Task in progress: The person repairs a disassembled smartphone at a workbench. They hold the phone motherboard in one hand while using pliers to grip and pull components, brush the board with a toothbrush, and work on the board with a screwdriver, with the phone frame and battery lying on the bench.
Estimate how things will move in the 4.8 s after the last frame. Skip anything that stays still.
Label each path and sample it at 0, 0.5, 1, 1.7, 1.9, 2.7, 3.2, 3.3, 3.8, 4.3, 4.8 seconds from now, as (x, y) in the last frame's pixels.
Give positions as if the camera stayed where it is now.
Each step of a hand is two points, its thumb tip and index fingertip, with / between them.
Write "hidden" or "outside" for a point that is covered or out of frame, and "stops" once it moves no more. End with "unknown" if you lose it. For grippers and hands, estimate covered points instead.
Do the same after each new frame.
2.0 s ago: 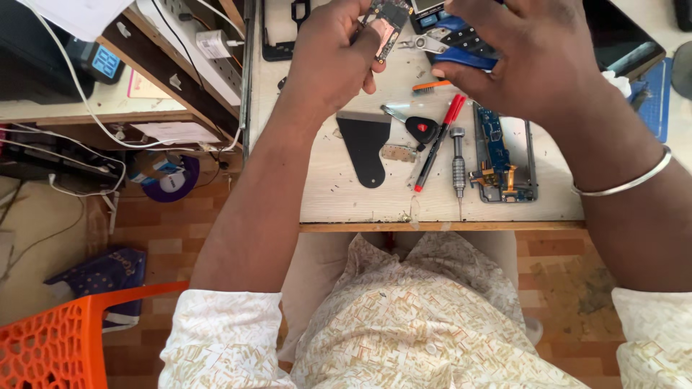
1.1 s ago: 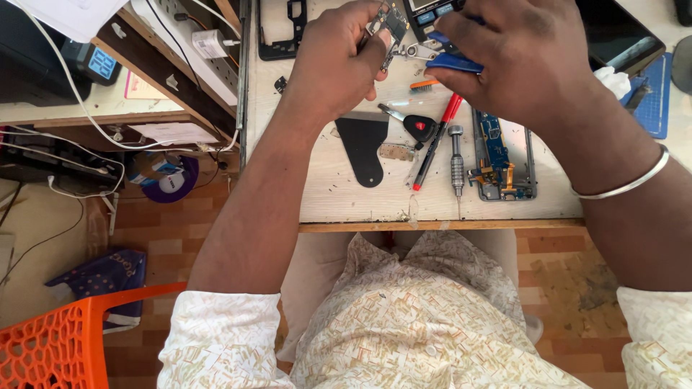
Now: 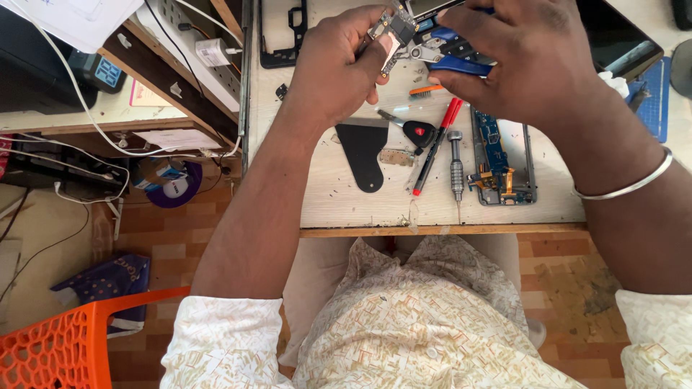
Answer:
phone motherboard: (387, 37) (399, 51) (397, 76) (343, 97) (304, 98) (347, 30) (264, 26) (249, 30) (238, 99) (276, 123) (261, 67)
blue-handled pliers: (447, 54) (460, 96) (417, 120) (266, 190) (144, 249) (407, 126) (224, 228) stops
orange and blue toothbrush: (431, 89) (431, 89) (431, 89) (431, 89) (431, 89) (431, 89) (431, 89) (407, 95) (373, 75) (406, 84) (392, 66)
left hand: (389, 41)/(401, 11) (402, 55)/(413, 27) (395, 80)/(411, 51) (322, 100)/(346, 72) (287, 102)/(310, 92) (347, 22)/(353, 30) (265, 16)/(273, 22) (254, 21)/(262, 24) (229, 92)/(241, 90) (268, 118)/(284, 115) (267, 94)/(275, 76)
right hand: (446, 81)/(455, 25) (448, 97)/(461, 55) (442, 121)/(436, 81) (426, 119)/(397, 101) (365, 140)/(366, 101) (425, 130)/(420, 82) (387, 100)/(377, 82) (384, 111)/(372, 93) (307, 118)/(285, 113) (303, 151)/(247, 161) unknown

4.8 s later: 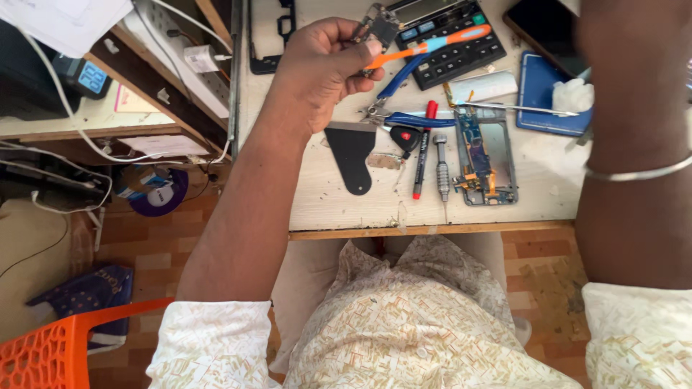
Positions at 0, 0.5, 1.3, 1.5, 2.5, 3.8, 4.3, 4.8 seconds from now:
phone motherboard: (374, 32) (391, 25) (380, 51) (380, 43) (285, 40) (339, 37) (331, 37) (336, 43)
orange and blue toothbrush: (427, 46) (433, 44) (449, 37) (428, 36) (378, 23) (413, 22) (379, 9) (382, 21)
left hand: (381, 48)/(378, 41) (388, 36)/(384, 32) (369, 39)/(380, 43) (368, 34)/(382, 40) (269, 22)/(291, 30) (326, 27)/(341, 36) (328, 29)/(330, 38) (331, 33)/(335, 41)

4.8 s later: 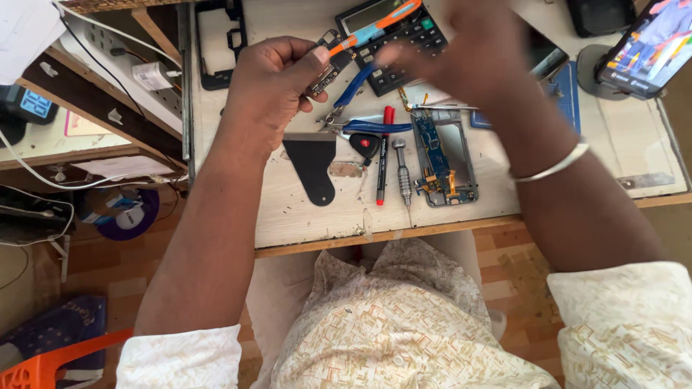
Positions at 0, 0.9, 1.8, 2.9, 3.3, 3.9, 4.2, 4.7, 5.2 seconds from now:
phone motherboard: (329, 62) (339, 76) (342, 75) (361, 57) (358, 63) (359, 50) (361, 51) (362, 41) (364, 42)
orange and blue toothbrush: (365, 33) (401, 58) (423, 32) (420, 8) (413, 20) outside (419, 4) outside outside
left hand: (324, 53)/(327, 59) (335, 92)/(345, 56) (339, 96)/(349, 66) (355, 74)/(368, 48) (359, 80)/(366, 49) (360, 70)/(364, 41) (362, 70)/(368, 38) (367, 61)/(374, 30) (365, 64)/(374, 32)
right hand: (375, 82)/(400, 24) (380, 61)/(371, 59) (401, 43)/(377, 44) (413, 28)/(387, 32) (405, 54)/(380, 48) (430, 14)/(401, 15) (413, 31)/(387, 32) (431, 4)/(405, 1) (433, 5)/(409, 1)

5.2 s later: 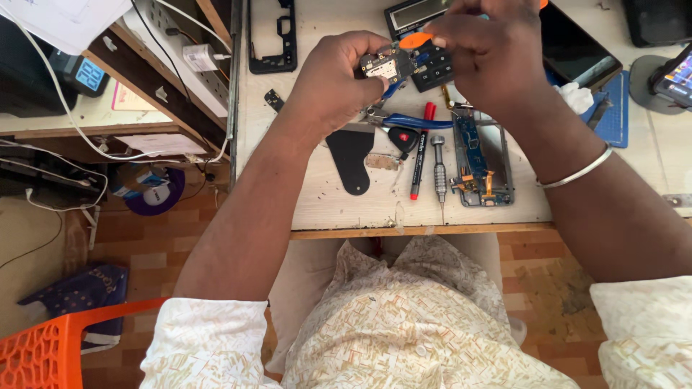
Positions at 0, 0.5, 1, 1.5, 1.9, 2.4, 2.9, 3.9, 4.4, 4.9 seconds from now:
phone motherboard: (385, 67) (382, 66) (381, 44) (388, 32) (388, 31) (393, 49) (392, 53) (387, 58) (395, 59) (395, 53)
orange and blue toothbrush: (467, 23) (463, 27) (460, 2) (413, 50) (470, 20) (490, 37) (482, 50) (469, 51) (479, 56) (491, 41)
left hand: (385, 87)/(396, 59) (379, 84)/(388, 54) (374, 58)/(385, 36) (377, 47)/(387, 17) (379, 34)/(387, 22) (387, 49)/(392, 38) (388, 53)/(396, 41) (383, 60)/(390, 50) (390, 58)/(397, 48) (389, 52)/(395, 40)
right hand: (451, 42)/(428, 38) (447, 45)/(418, 44) (466, 13)/(463, 8) (426, 60)/(398, 34) (426, 49)/(412, 31) (421, 60)/(425, 46) (423, 59)/(425, 43) (413, 73)/(414, 62) (421, 78)/(423, 65) (428, 58)/(430, 40)

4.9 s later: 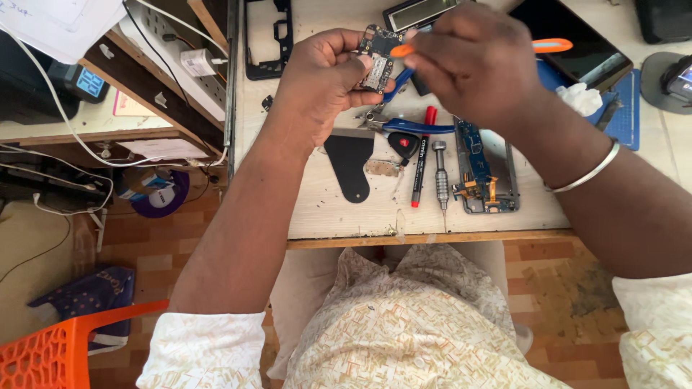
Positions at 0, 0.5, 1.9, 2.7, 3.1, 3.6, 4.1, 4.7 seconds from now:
phone motherboard: (377, 59) (375, 60) (378, 67) (374, 64) (372, 65) (369, 68) (371, 80) (369, 71)
orange and blue toothbrush: (481, 48) (473, 59) (463, 70) (449, 78) (445, 79) (463, 59) (456, 73) (451, 72)
left hand: (370, 59)/(378, 45) (366, 59)/(376, 45) (371, 66)/(380, 51) (368, 62)/(376, 49) (371, 64)/(378, 54) (366, 67)/(378, 58) (364, 70)/(377, 63) (366, 56)/(375, 54)
right hand: (411, 67)/(411, 47) (407, 79)/(409, 63) (401, 91)/(405, 73) (395, 99)/(396, 82) (389, 98)/(393, 84) (400, 78)/(401, 61) (400, 89)/(398, 73) (401, 79)/(394, 64)

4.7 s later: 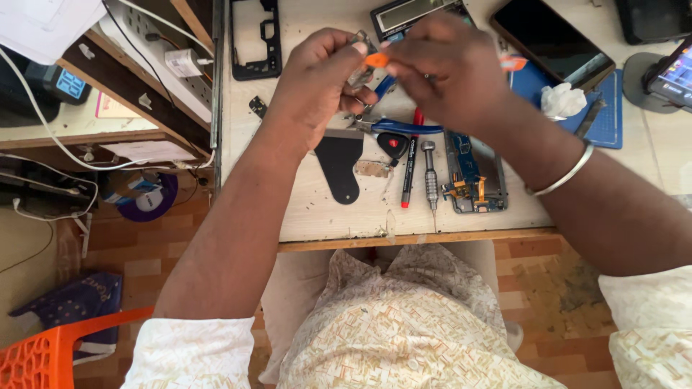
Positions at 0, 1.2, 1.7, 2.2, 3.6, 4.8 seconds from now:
phone motherboard: (360, 63) (360, 78) (362, 66) (353, 65) (350, 73) (348, 80)
orange and blue toothbrush: (446, 62) (428, 50) (422, 51) (410, 56) (402, 58) (404, 74)
left hand: (356, 47)/(365, 45) (361, 42)/(370, 67) (369, 48)/(368, 61) (352, 46)/(355, 57) (351, 56)/(355, 67) (347, 53)/(350, 78)
right hand: (394, 70)/(386, 54) (395, 78)/(386, 77) unknown

